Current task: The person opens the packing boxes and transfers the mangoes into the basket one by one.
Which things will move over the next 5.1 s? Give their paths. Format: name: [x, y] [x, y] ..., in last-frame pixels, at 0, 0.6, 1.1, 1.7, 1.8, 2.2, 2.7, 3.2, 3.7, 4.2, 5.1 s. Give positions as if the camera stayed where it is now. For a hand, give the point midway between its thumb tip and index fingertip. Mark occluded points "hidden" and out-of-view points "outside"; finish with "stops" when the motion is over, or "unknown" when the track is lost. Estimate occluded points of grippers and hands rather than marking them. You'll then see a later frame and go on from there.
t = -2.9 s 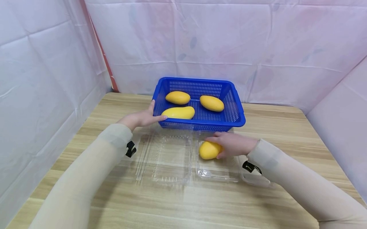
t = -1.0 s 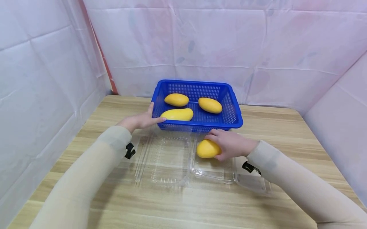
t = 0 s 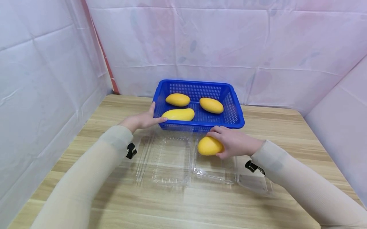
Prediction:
yellow mango: [212, 146] [212, 145] [212, 145] [211, 144] [211, 143] [212, 142] [212, 139] [212, 137] [214, 134] [214, 128] [216, 121]
right hand: [217, 148] [218, 147] [218, 147] [218, 145] [217, 145] [218, 144] [219, 141] [219, 139] [221, 136] [221, 130] [223, 122]

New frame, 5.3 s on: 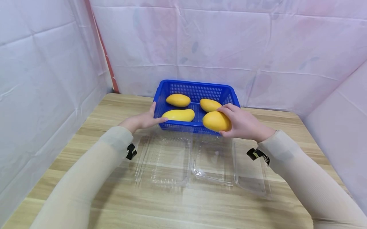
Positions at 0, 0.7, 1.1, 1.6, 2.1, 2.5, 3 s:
yellow mango: [217, 122] [215, 116] [214, 115] [213, 113] stops
right hand: [225, 123] [222, 118] [221, 116] [220, 114] [220, 113] stops

